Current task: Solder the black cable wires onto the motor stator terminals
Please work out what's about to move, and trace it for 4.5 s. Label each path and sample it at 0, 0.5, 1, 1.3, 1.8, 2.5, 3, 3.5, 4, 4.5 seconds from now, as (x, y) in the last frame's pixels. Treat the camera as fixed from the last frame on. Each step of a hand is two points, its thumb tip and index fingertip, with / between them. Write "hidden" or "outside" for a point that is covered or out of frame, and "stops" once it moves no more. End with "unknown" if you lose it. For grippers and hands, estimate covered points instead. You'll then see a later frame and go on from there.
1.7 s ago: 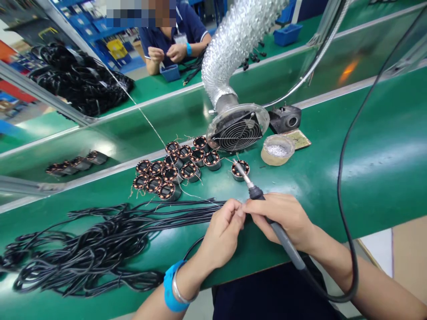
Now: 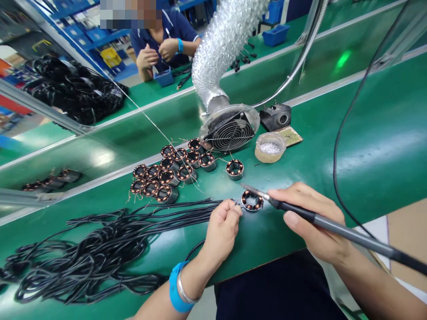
soldering iron: (317, 220) (322, 221) (325, 233) (331, 209) (280, 202) (275, 219) (270, 218) (273, 220) (289, 190) (274, 194)
motor stator with copper coils: (252, 200) (252, 200) (252, 200) (252, 200) (250, 199) (254, 213) (255, 212) (254, 218) (267, 238) (267, 238)
motor stator with copper coils: (235, 169) (235, 169) (235, 169) (235, 169) (235, 169) (235, 169) (235, 169) (235, 169) (235, 169) (260, 190)
black power cable: (194, 248) (196, 248) (196, 249) (195, 249) (193, 249) (191, 251) (189, 253) (244, 234) (216, 246) (216, 246)
thin silver solder wire: (162, 133) (163, 136) (163, 137) (163, 136) (158, 133) (156, 130) (156, 128) (131, 131) (172, 121) (173, 123)
left hand: (243, 204)/(236, 216) (243, 204)/(237, 216) (243, 205)/(238, 217) (244, 206)/(239, 218) (240, 201)/(240, 215) (243, 206)/(238, 216) (246, 213)/(245, 220) (240, 219)/(251, 218) (229, 178)/(237, 176) (244, 193)/(237, 202)
right hand: (283, 213)/(271, 194) (287, 216)/(276, 210) (291, 222)/(275, 217) (295, 194)/(289, 182) (258, 199)/(253, 188) (257, 216)/(249, 206) (253, 212)/(244, 205) (255, 208)/(248, 204) (262, 192)/(264, 174) (259, 205)/(254, 183)

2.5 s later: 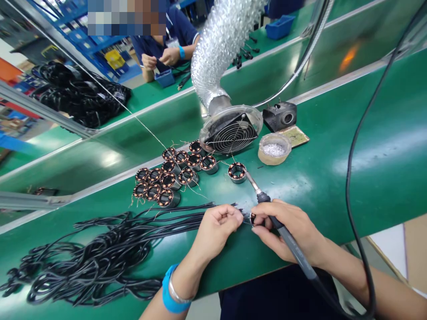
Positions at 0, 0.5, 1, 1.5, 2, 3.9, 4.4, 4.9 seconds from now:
soldering iron: (280, 228) (275, 227) (278, 230) (295, 196) (279, 200) hidden hidden (281, 202)
motor stator with copper coils: (258, 220) (259, 219) (258, 226) (272, 246) stops
motor stator with copper coils: (237, 172) (237, 172) (237, 172) (237, 172) (262, 199) hidden hidden (265, 204)
black power cable: (194, 254) (193, 256) (247, 238) (223, 251) stops
thin silver solder wire: (153, 136) (153, 134) (126, 139) (171, 125) (172, 127) (148, 133) (148, 129) (157, 137)
left hand: (246, 213)/(240, 222) (249, 220)/(248, 226) (242, 228)/(254, 226) (231, 182)/(240, 179) (247, 198)/(240, 207) (191, 235)/(198, 232) (132, 242)/(142, 239) (178, 244)/(183, 244)
right hand: (261, 224)/(252, 215) (256, 220)/(247, 213) (259, 215)/(251, 212) (266, 197)/(268, 179) (263, 211)/(257, 188) unknown

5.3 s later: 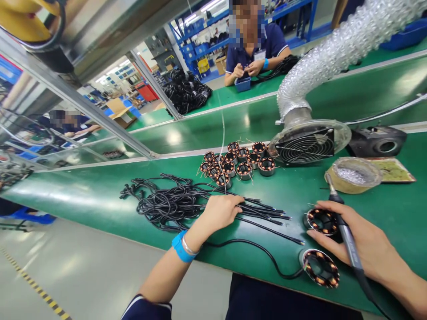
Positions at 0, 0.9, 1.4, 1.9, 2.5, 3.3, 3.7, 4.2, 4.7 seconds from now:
soldering iron: (346, 233) (365, 225) (344, 229) (336, 222) (350, 221) outside outside (420, 254) outside
motor stator with copper coils: (323, 222) (341, 216) (330, 216) (328, 214) (326, 212) (334, 211) stops
black power cable: (264, 228) (290, 215) (247, 208) (242, 210) (241, 209) (242, 209) stops
thin silver solder wire: (223, 135) (250, 113) (260, 116) (265, 115) (250, 122) (255, 125) (254, 126) stops
left hand: (238, 206)/(242, 203) (296, 205)/(299, 211) (306, 193)/(296, 204) (303, 204)/(297, 215) (314, 206)/(299, 214) (304, 201)/(300, 208) stops
right hand: (312, 226)/(317, 204) (324, 213)/(331, 199) (307, 209)/(315, 201) (311, 204)/(301, 198) (319, 204)/(313, 197) (373, 220)/(368, 202) (371, 219)/(365, 210) (361, 230)/(351, 217) (367, 232)/(357, 218)

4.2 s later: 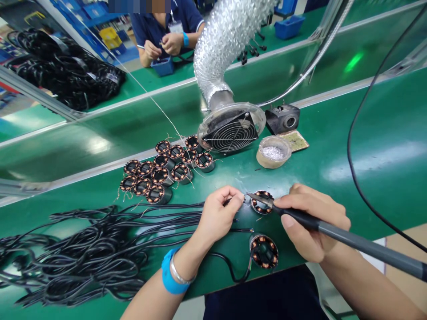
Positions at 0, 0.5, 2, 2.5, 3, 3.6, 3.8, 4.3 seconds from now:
soldering iron: (322, 227) (326, 228) (279, 214) (278, 204) (335, 216) (329, 221) (326, 233) (342, 242)
thin silver solder wire: (171, 124) (172, 125) (159, 126) (160, 124) (163, 126) (168, 129) stops
right hand: (284, 215)/(275, 207) (288, 216)/(279, 208) (256, 202)/(248, 197) (258, 196)/(250, 186) (295, 204)/(286, 195) (291, 211)/(282, 205) (289, 218)/(280, 211) (297, 221)/(291, 207)

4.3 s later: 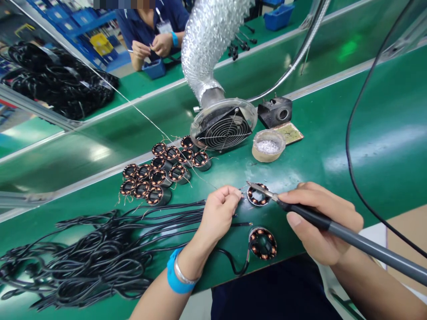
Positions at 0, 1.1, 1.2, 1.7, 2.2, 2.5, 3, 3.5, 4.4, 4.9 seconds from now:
soldering iron: (332, 228) (275, 217) (274, 217) (279, 213) (285, 210) (333, 229) (333, 228) (330, 243) (297, 197) (267, 201)
thin silver solder wire: (160, 132) (159, 129) (163, 127) (154, 128) (157, 127) (158, 128) (158, 129) (159, 130) (155, 129) (150, 125)
right hand: (290, 211)/(282, 198) (255, 201)/(244, 200) (255, 203)/(243, 200) (255, 206)/(253, 194) (263, 199)/(257, 190) (290, 211)/(280, 194) (292, 216)/(283, 208) (293, 223)/(278, 217) (271, 185)/(264, 176) (254, 189)/(244, 182)

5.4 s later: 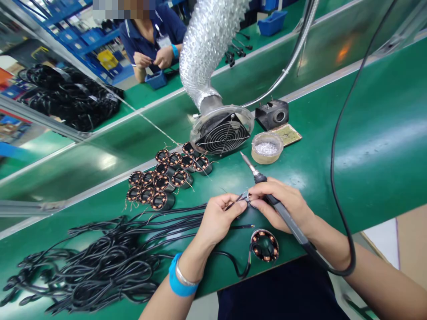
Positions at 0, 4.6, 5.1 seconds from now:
soldering iron: (278, 206) (159, 110) (167, 140)
motor stator with copper coils: (256, 197) (156, 123) (156, 123)
black power cable: (189, 228) (101, 137) (101, 137)
thin silver solder wire: (162, 132) (43, 153) (81, 145)
left hand: (249, 201)/(245, 208) (102, 176)/(97, 172) (83, 168)/(100, 169)
right hand: (258, 198)/(250, 194) (158, 118)/(157, 110) (155, 142)/(143, 140)

